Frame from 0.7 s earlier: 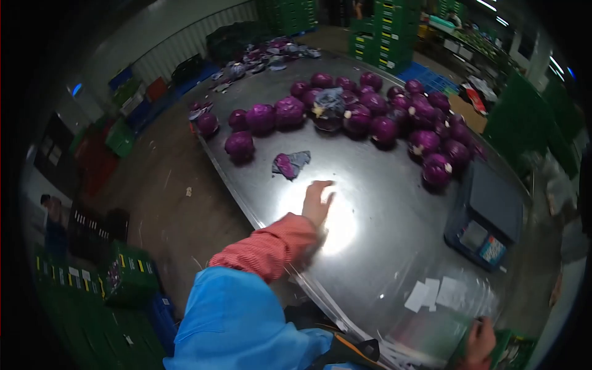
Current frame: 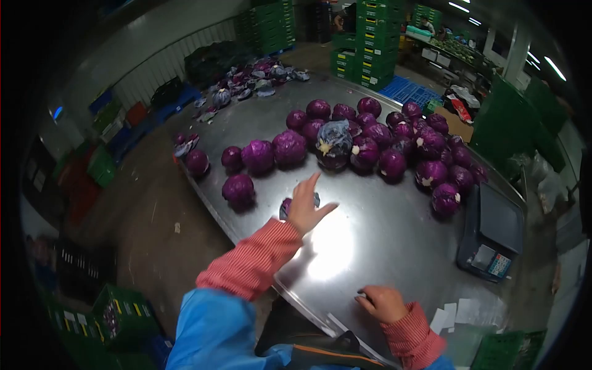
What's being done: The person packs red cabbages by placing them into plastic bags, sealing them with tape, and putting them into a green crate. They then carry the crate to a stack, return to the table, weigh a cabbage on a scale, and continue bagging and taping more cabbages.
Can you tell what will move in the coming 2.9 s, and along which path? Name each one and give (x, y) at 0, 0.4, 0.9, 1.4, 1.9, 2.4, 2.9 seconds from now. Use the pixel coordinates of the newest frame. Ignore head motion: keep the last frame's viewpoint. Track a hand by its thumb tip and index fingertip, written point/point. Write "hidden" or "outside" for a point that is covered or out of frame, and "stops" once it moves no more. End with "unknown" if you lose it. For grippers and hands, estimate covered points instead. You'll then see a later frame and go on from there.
cabbage with gray outer leaves: (334, 144) (340, 139) (243, 94) (237, 99) stops
round red cabbage: (318, 111) (318, 111) (318, 111) (316, 108) (318, 133) (297, 161) hidden
dark red cabbage: (344, 115) (344, 115) (344, 115) (339, 118) (342, 135) hidden hidden
round red cabbage: (297, 120) (297, 120) (297, 120) (297, 116) (295, 140) (231, 139) (231, 139)
round red cabbage: (313, 131) (313, 131) (313, 131) (313, 131) (330, 156) hidden hidden
large red cabbage: (290, 149) (290, 149) (290, 149) (290, 149) (281, 174) (251, 162) (251, 162)
bright purple cabbage: (259, 156) (259, 156) (259, 156) (259, 156) (253, 153) (213, 123) (213, 123)
small red cabbage: (197, 163) (197, 163) (197, 163) (197, 163) (197, 163) (197, 163) (224, 182)
round red cabbage: (364, 154) (364, 154) (364, 154) (364, 154) (322, 186) (287, 189) hidden
dark red cabbage: (352, 129) (352, 129) (352, 129) (352, 129) (363, 175) hidden hidden
left hand: (333, 207)/(318, 175) (336, 143)/(336, 123) (255, 91)/(243, 102) (308, 101)/(314, 103) (314, 131)/(315, 132) (219, 131)/(211, 123) (219, 160)/(221, 161)
right hand: (359, 300)/(363, 294) (328, 253)/(332, 253) (322, 124)/(327, 124) (334, 105)/(338, 106) (335, 127)/(341, 126) (285, 139)/(290, 131) (234, 158)/(240, 152)

